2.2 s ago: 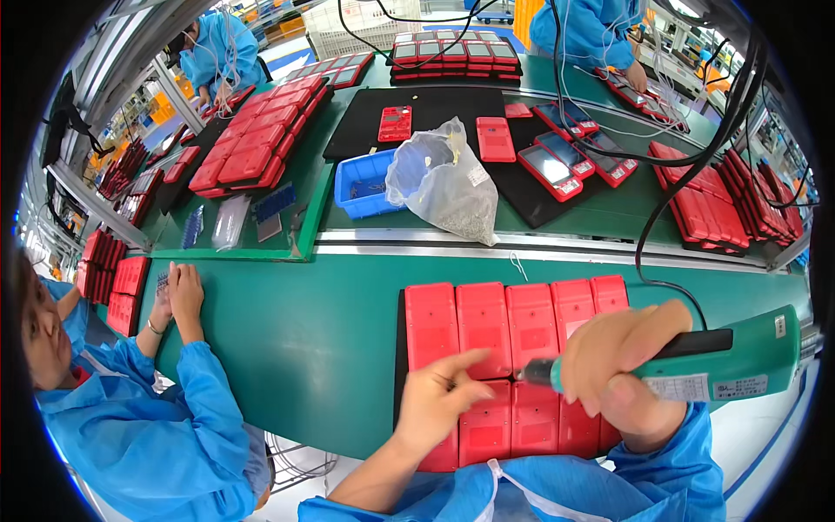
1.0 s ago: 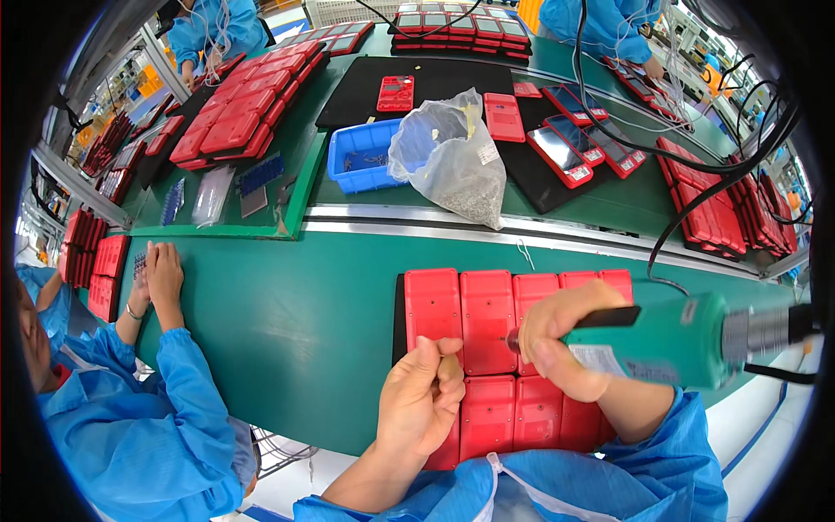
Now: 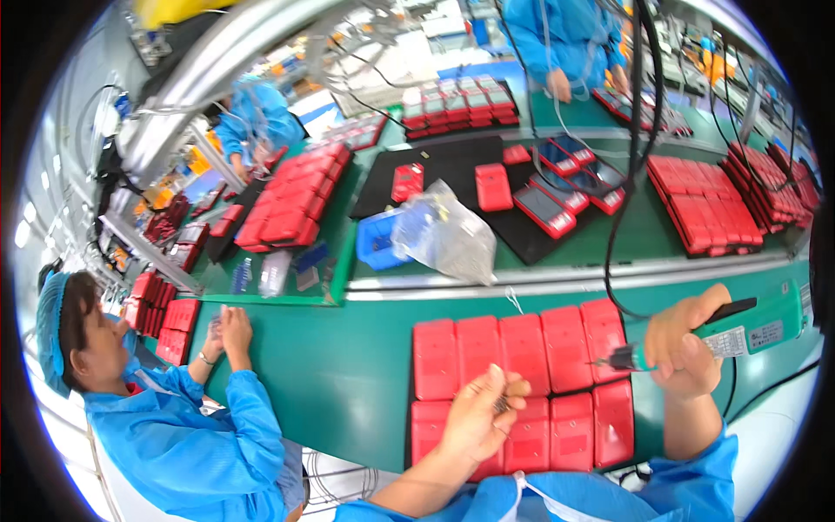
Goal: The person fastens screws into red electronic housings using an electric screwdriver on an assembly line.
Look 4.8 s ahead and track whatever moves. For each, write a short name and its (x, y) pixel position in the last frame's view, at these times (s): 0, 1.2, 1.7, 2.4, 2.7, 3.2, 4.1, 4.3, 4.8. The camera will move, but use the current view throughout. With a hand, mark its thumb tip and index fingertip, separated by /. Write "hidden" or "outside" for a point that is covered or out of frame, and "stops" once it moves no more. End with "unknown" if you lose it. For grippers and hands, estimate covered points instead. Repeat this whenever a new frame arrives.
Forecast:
green electric screwdriver: (724, 333) (681, 381) (668, 371) (651, 356) (678, 352) (657, 356) (670, 355) (645, 351) (611, 364)
handful of small screws: (501, 403) hidden hidden hidden hidden hidden hidden (475, 366) (483, 378)
left hand: (493, 367)/(514, 377) (500, 371)/(520, 375) (519, 361)/(535, 376) (526, 395)/(523, 399) (553, 422)/(536, 417) (547, 416)/(535, 407) (467, 356)/(480, 360) (465, 349)/(479, 337) (470, 356)/(487, 348)
right hand: (694, 342)/(704, 314) (645, 401)/(671, 363) unknown

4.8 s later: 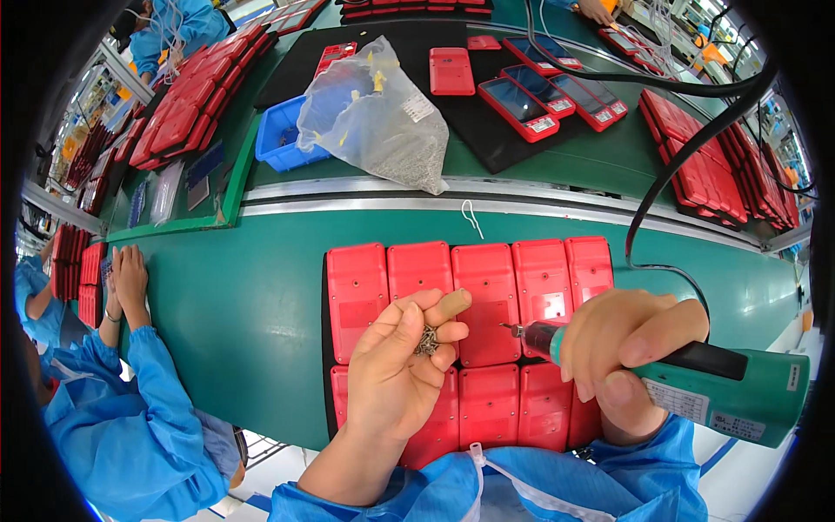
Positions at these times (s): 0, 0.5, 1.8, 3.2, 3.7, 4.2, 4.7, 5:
green electric screwdriver: (672, 378) (663, 378) (755, 434) (744, 378) (719, 371) (711, 330) (741, 371) (755, 432)
handful of small screws: (427, 342) (430, 346) (496, 370) (493, 365) (498, 367) (504, 369) (510, 371) (514, 373)
left hand: (406, 308)/(432, 295) (409, 308)/(433, 303) (499, 323)/(523, 338) (496, 329)/(513, 316) (477, 328)/(505, 328) (495, 327)/(519, 330) (507, 328)/(531, 339) (509, 323)/(532, 347)
right hand: (605, 388)/(642, 346) (582, 382)/(622, 355) (707, 450)/(756, 406) (684, 366)/(713, 347) (643, 358)/(674, 337) (625, 325)/(653, 306) (681, 366)/(704, 342) (715, 447)/(752, 411)

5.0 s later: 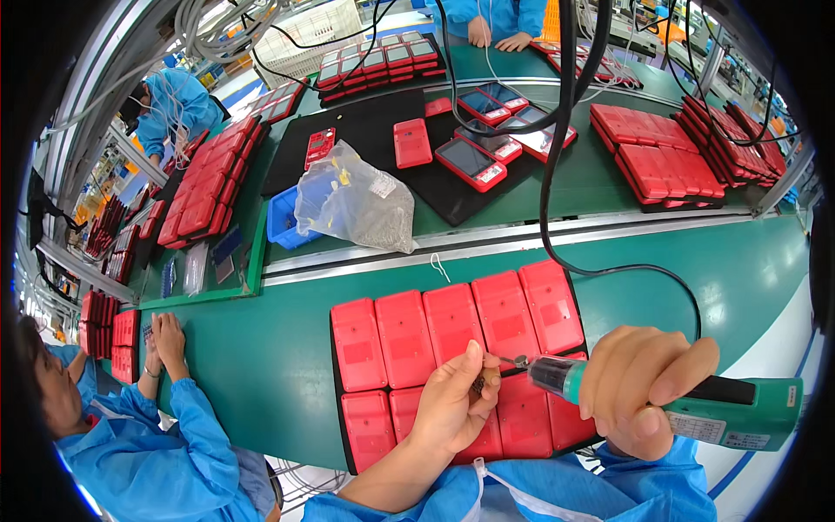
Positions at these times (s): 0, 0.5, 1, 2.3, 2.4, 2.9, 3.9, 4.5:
green electric screwdriver: (678, 402) (708, 389) (702, 398) (691, 418) (695, 415) (691, 362) (686, 324) (680, 264)
handful of small screws: (478, 385) hidden hidden hidden hidden (462, 398) hidden hidden
left hand: (467, 346)/(490, 362) (495, 378)/(497, 393) (501, 392)/(507, 397) (504, 390)/(513, 398) (510, 388)/(520, 394) (460, 360)/(483, 358) (465, 363)/(488, 354) (354, 394)/(374, 376)
right hand: (627, 421)/(666, 381) (687, 415)/(713, 369) (700, 410)/(708, 374) (677, 437)/(694, 398) (683, 431)/(698, 395) (631, 334)/(653, 318) (607, 304)/(628, 293) (654, 262)/(662, 250)

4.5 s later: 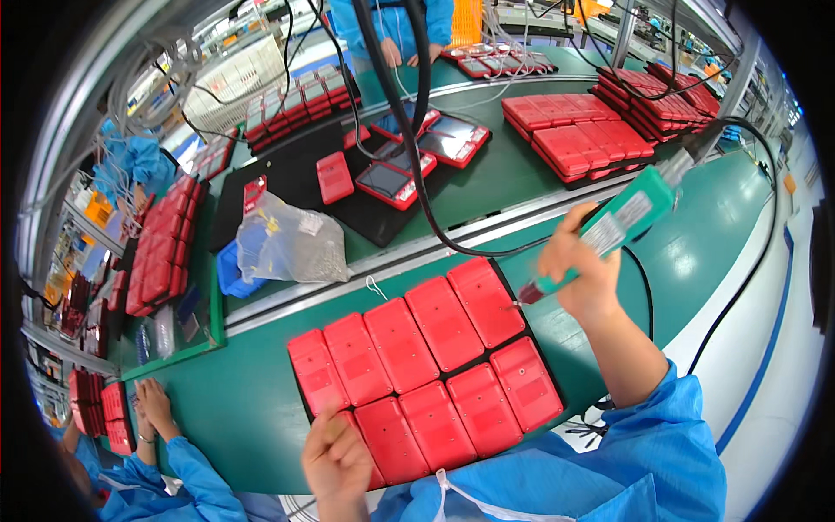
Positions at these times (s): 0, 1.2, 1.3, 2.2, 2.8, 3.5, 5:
green electric screwdriver: (607, 231) (417, 364) (477, 337) (675, 217) (672, 224) stops
black tray of red housings: (420, 382) (264, 395) (259, 387) (190, 413) (157, 425) stops
black tray of red housings: (577, 132) (577, 132) (577, 132) (577, 132) (575, 134) (569, 131) (522, 323)
left hand: (319, 420)/(332, 400) (258, 457)/(263, 438) (292, 441)/(302, 420) (452, 307)/(468, 296) (446, 297)/(466, 285) (460, 296)/(480, 283) (364, 375)/(368, 380)
right hand: (565, 238)/(572, 224) (399, 378)/(388, 366) (462, 354)/(455, 340) (665, 212)/(670, 204) (584, 164)/(580, 168) (575, 131)/(573, 142) (641, 285)/(626, 274)

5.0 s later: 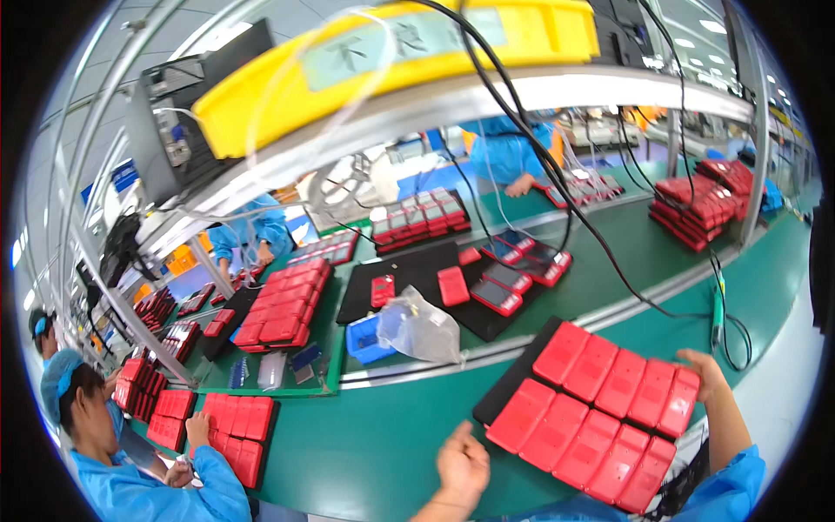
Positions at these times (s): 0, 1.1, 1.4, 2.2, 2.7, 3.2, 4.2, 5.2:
green electric screwdriver: (718, 308) (718, 308) (718, 308) (706, 302) hidden hidden (672, 376) (675, 345)
black tray of red housings: (590, 408) (530, 431) (520, 435) (521, 425) stops
left hand: (463, 427)/(465, 431) outside outside (470, 509)/(482, 513) (507, 433)/(525, 435) (541, 394)/(551, 407) (522, 406)/(538, 419) (520, 408)/(539, 406)
right hand: (683, 361)/(674, 357) (609, 392)/(615, 349) (591, 493)/(601, 438) (708, 322)/(720, 308) unknown

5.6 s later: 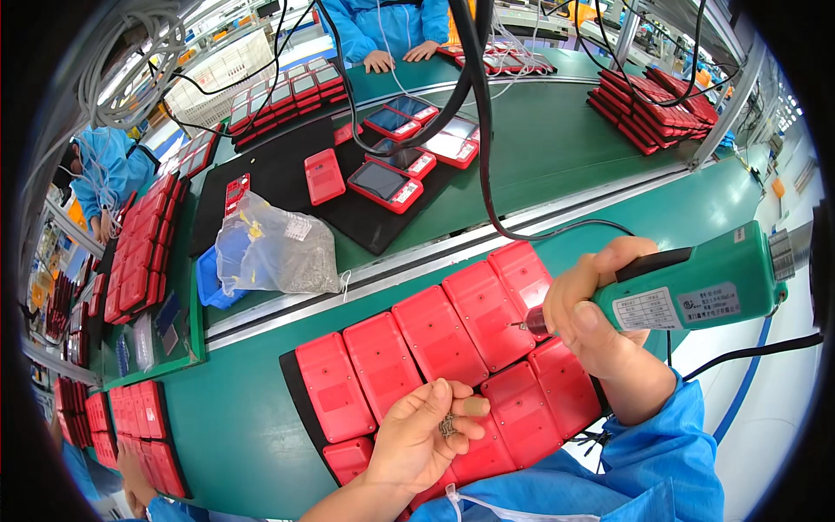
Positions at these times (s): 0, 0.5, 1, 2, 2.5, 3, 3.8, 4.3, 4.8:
green electric screwdriver: (659, 295) (650, 292) (641, 303) (634, 346) (629, 337) (624, 338) (625, 263) (740, 354) (730, 370)
left hand: (432, 385)/(465, 389) (437, 381)/(466, 376) (439, 388)/(463, 389) (449, 396)/(479, 382) (448, 396)/(477, 383) (441, 395)/(468, 396) (457, 384)/(487, 400) (505, 393)/(513, 400) (529, 427)/(527, 420)
right hand: (573, 313)/(600, 254) (555, 315)/(585, 255) (556, 320)/(584, 266) (530, 355)/(562, 296) (542, 359)/(575, 301) (534, 359)/(565, 302) (527, 289)/(548, 274) (724, 371)/(747, 288) (697, 419)/(720, 355)

